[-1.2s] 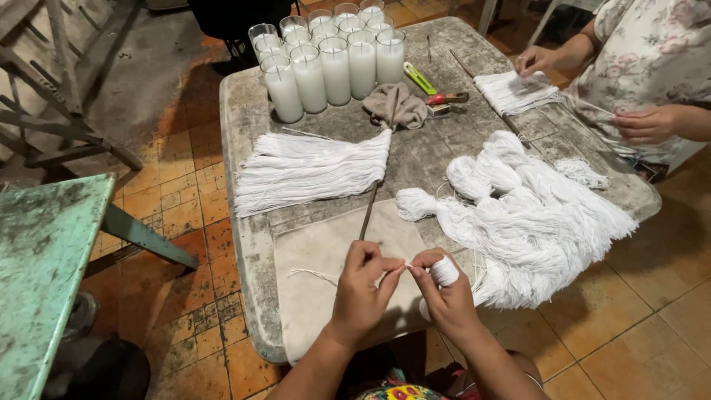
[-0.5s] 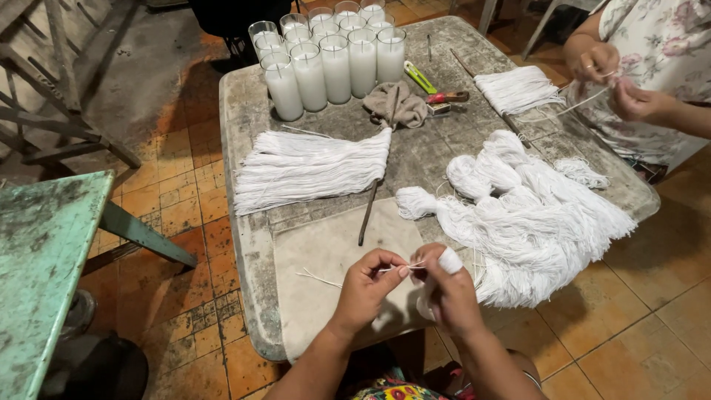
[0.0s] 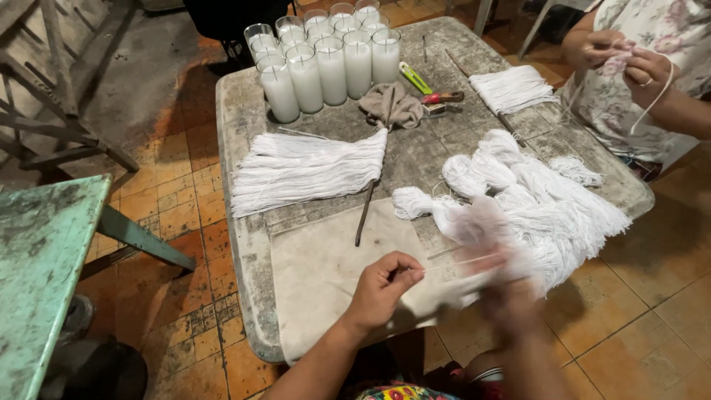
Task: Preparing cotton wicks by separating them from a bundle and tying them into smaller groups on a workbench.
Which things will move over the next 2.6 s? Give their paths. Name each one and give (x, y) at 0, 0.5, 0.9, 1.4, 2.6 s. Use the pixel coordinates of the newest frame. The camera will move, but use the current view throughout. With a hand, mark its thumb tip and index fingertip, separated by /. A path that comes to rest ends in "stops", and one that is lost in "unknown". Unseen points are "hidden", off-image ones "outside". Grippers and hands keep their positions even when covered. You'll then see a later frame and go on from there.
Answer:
bunch of looped white wicks: (505, 267) (530, 250) (502, 245) (501, 246) (471, 284)
single white cotton wick: hidden hidden hidden (414, 218) (313, 290)
left hand: (420, 274)/(419, 273) (407, 221)/(410, 215) (411, 216)/(409, 215) (405, 222)/(406, 213) (377, 254)/(378, 253)
right hand: (504, 283)/(483, 265) (451, 211)/(451, 199) (433, 215)/(431, 202) (435, 215)/(432, 197) (380, 281)/(377, 268)

